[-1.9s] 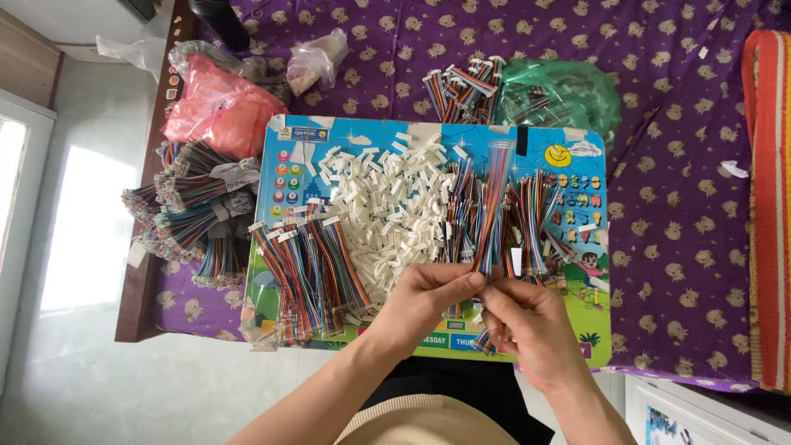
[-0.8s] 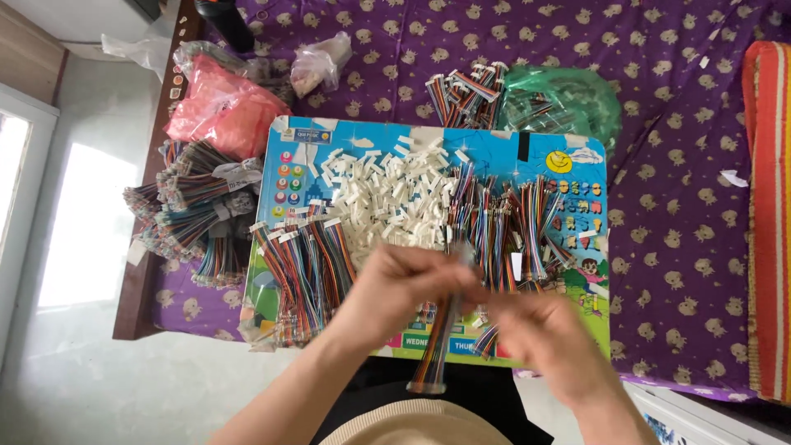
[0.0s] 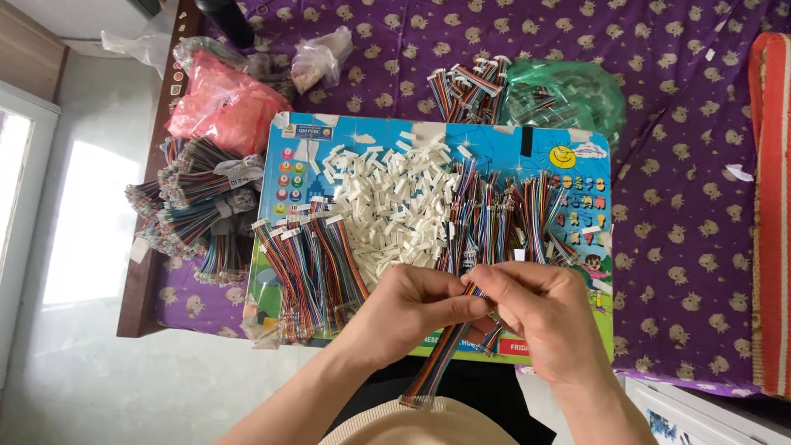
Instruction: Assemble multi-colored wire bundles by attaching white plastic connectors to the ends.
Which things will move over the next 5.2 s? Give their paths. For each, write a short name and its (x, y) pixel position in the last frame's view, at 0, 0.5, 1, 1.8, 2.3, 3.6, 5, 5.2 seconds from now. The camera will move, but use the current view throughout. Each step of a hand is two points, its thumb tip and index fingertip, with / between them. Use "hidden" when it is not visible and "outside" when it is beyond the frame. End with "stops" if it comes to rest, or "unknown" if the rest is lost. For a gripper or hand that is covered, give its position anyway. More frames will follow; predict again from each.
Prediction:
multi-colored wire bundle: (446, 346) (431, 342) (395, 321) (401, 358) (389, 353) (376, 351) (426, 309) (430, 307)
handful of white plastic connectors: hidden (512, 330) (504, 312) (503, 326) (520, 343) (515, 329) hidden hidden
left hand: (486, 308)/(487, 321) (476, 303)/(481, 319) (442, 286)/(450, 300) (458, 356)/(462, 364) (450, 350)/(449, 363) (447, 346)/(433, 359) (437, 315)/(413, 327) (435, 313)/(413, 328)
right hand: (482, 272)/(467, 272) (486, 272)/(468, 283) (504, 285)/(474, 271) (470, 329)/(454, 322) (474, 336)/(460, 325) (467, 334)/(459, 326) (459, 316)/(457, 306) (453, 314)/(451, 305)

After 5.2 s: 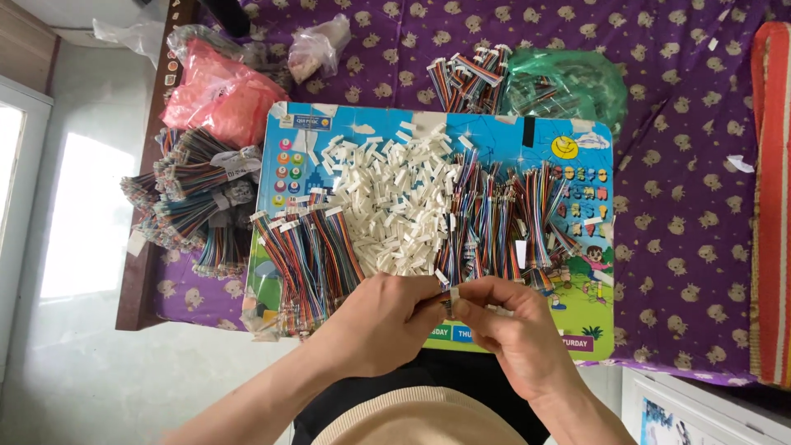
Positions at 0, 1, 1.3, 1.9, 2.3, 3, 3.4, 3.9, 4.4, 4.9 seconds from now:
multi-colored wire bundle: (435, 300) (363, 255) stops
multi-colored wire bundle: (536, 215) (538, 222) (527, 216) (464, 237) (456, 239) (449, 241) (450, 264) (455, 340) (450, 348) (436, 341)
left hand: (437, 306)/(415, 321) (438, 268)/(442, 261) (467, 274)/(472, 272) (493, 286)/(458, 314) (488, 288)/(485, 305) (466, 264)/(470, 290) (439, 223)/(466, 232) (498, 305)/(491, 319) (492, 316)/(496, 323) (483, 306)/(482, 313)
right hand: (455, 307)/(452, 298) (537, 261)/(546, 264) (543, 259)/(537, 263) (487, 302)/(484, 315) (479, 312)/(479, 331) (472, 319)/(496, 348) (479, 330)/(503, 366) (497, 271)/(481, 273) (505, 267)/(480, 279) (501, 262)/(510, 304)

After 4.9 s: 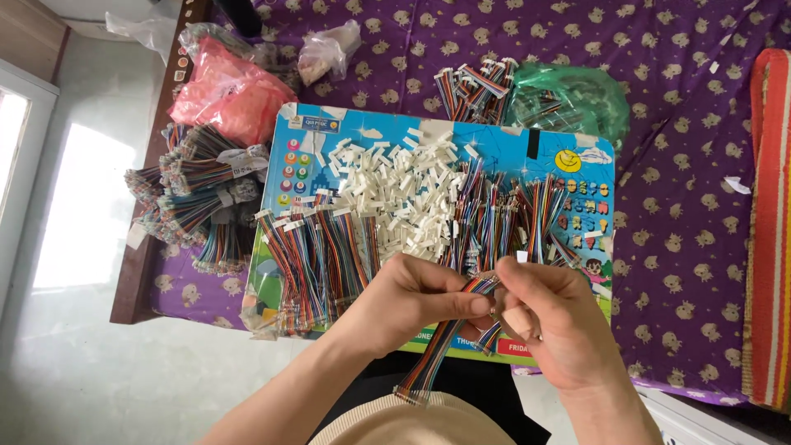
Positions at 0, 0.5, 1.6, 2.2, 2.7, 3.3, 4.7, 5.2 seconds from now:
multi-colored wire bundle: (441, 340) (439, 342) (415, 323) (422, 347) (418, 360) (396, 344) (387, 345) (385, 345)
handful of white plastic connectors: hidden hidden (521, 321) (517, 352) (524, 354) (533, 356) (517, 334) (512, 346)
left hand: (486, 308)/(485, 315) (489, 311)/(482, 330) (458, 282)/(467, 295) (475, 332)/(477, 345) (471, 358)/(477, 367) (459, 339)/(456, 351) (454, 346)/(446, 357) (449, 345)/(441, 354)
right hand: (505, 267)/(512, 308) (499, 274)/(516, 335) (513, 293)/(496, 280) (482, 329)/(488, 324) (472, 333)/(448, 318) (486, 331)/(467, 316) (479, 340)/(464, 323) (470, 333)/(457, 320)

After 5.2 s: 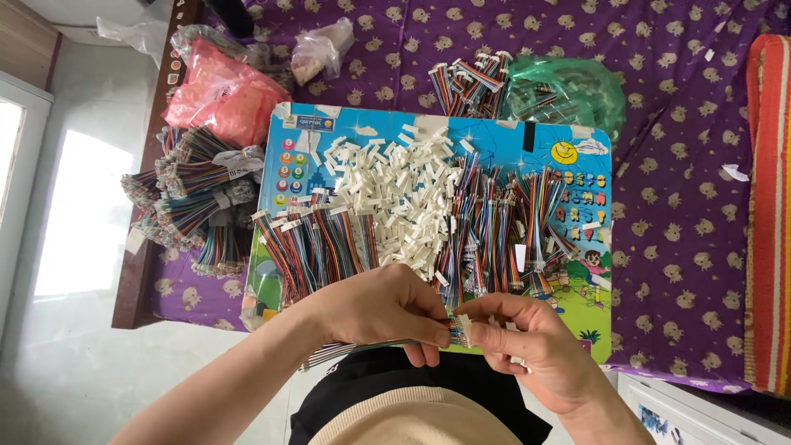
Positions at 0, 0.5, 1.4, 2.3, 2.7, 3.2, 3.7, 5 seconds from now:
multi-colored wire bundle: (386, 342) (388, 345) (398, 346) (435, 307) (433, 314) (368, 262) (368, 262) hidden
multi-colored wire bundle: hidden hidden hidden (541, 220) (541, 220) (539, 223) (491, 222) (443, 335)
left hand: (449, 340)/(441, 350) (454, 340)/(440, 353) (450, 328)/(440, 353) (448, 312)/(416, 325) (443, 320)/(428, 344) (361, 238)/(341, 207) (484, 280)/(493, 293) (484, 304)/(481, 318)
right hand: (471, 328)/(458, 315) (470, 328)/(457, 312) (468, 324)/(461, 316) (468, 309)/(460, 295) (456, 319)/(450, 308) (528, 259)/(538, 264) (497, 293)/(486, 291) (492, 265)/(471, 277)

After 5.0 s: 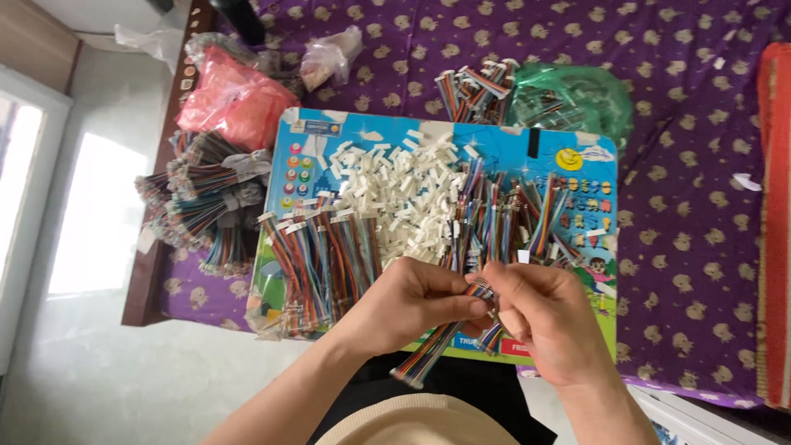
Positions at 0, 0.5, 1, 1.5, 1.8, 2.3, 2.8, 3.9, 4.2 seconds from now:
multi-colored wire bundle: (441, 336) (444, 346) (439, 344) (427, 333) (419, 334) (407, 332) (403, 353) (382, 347) (380, 346)
handful of white plastic connectors: hidden hidden (514, 356) (506, 349) (500, 345) (489, 321) (488, 342) hidden hidden
left hand: (484, 307)/(481, 321) (481, 317)/(476, 331) (480, 319)/(477, 331) (469, 308)/(473, 320) (462, 303)/(473, 313) (447, 295)/(459, 308) (445, 340)/(448, 354) (443, 350)/(442, 363) (440, 348)/(441, 363)
right hand: (493, 269)/(472, 281) (496, 283)/(501, 312) (500, 284)/(518, 343) (487, 278)/(492, 322) (482, 293)/(474, 312) (488, 294)/(461, 278) (459, 320)/(450, 299) (481, 343)/(464, 334) (481, 342)/(466, 331)

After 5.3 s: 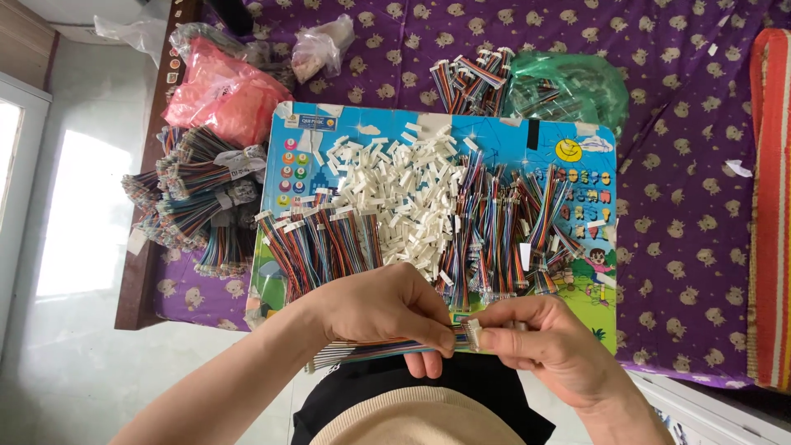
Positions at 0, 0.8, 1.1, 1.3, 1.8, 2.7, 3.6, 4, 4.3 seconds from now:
multi-colored wire bundle: (389, 349) (460, 329) (467, 325) (459, 328) (446, 304) hidden (373, 249) stops
multi-colored wire bundle: hidden hidden hidden hidden (544, 217) (535, 212) (500, 227) (453, 279) (453, 276)
handful of white plastic connectors: (520, 328) (519, 327) (525, 326) (514, 336) (509, 321) hidden (512, 310) (502, 331) (507, 334)
left hand: (454, 346)/(448, 361) (459, 335)/(446, 354) (457, 330)/(447, 352) (443, 335)/(425, 363) (447, 313)/(425, 327) (391, 242)/(389, 226) (478, 288)/(486, 302) (462, 265)/(471, 273) (460, 263)/(473, 278)
right hand: (483, 340)/(469, 326) (470, 331)/(465, 326) (478, 328)/(471, 324) (464, 332)/(451, 326) (463, 313)/(459, 304) (551, 254)/(552, 254) (466, 305)/(458, 310) (454, 339)/(471, 355) (457, 342)/(471, 360)

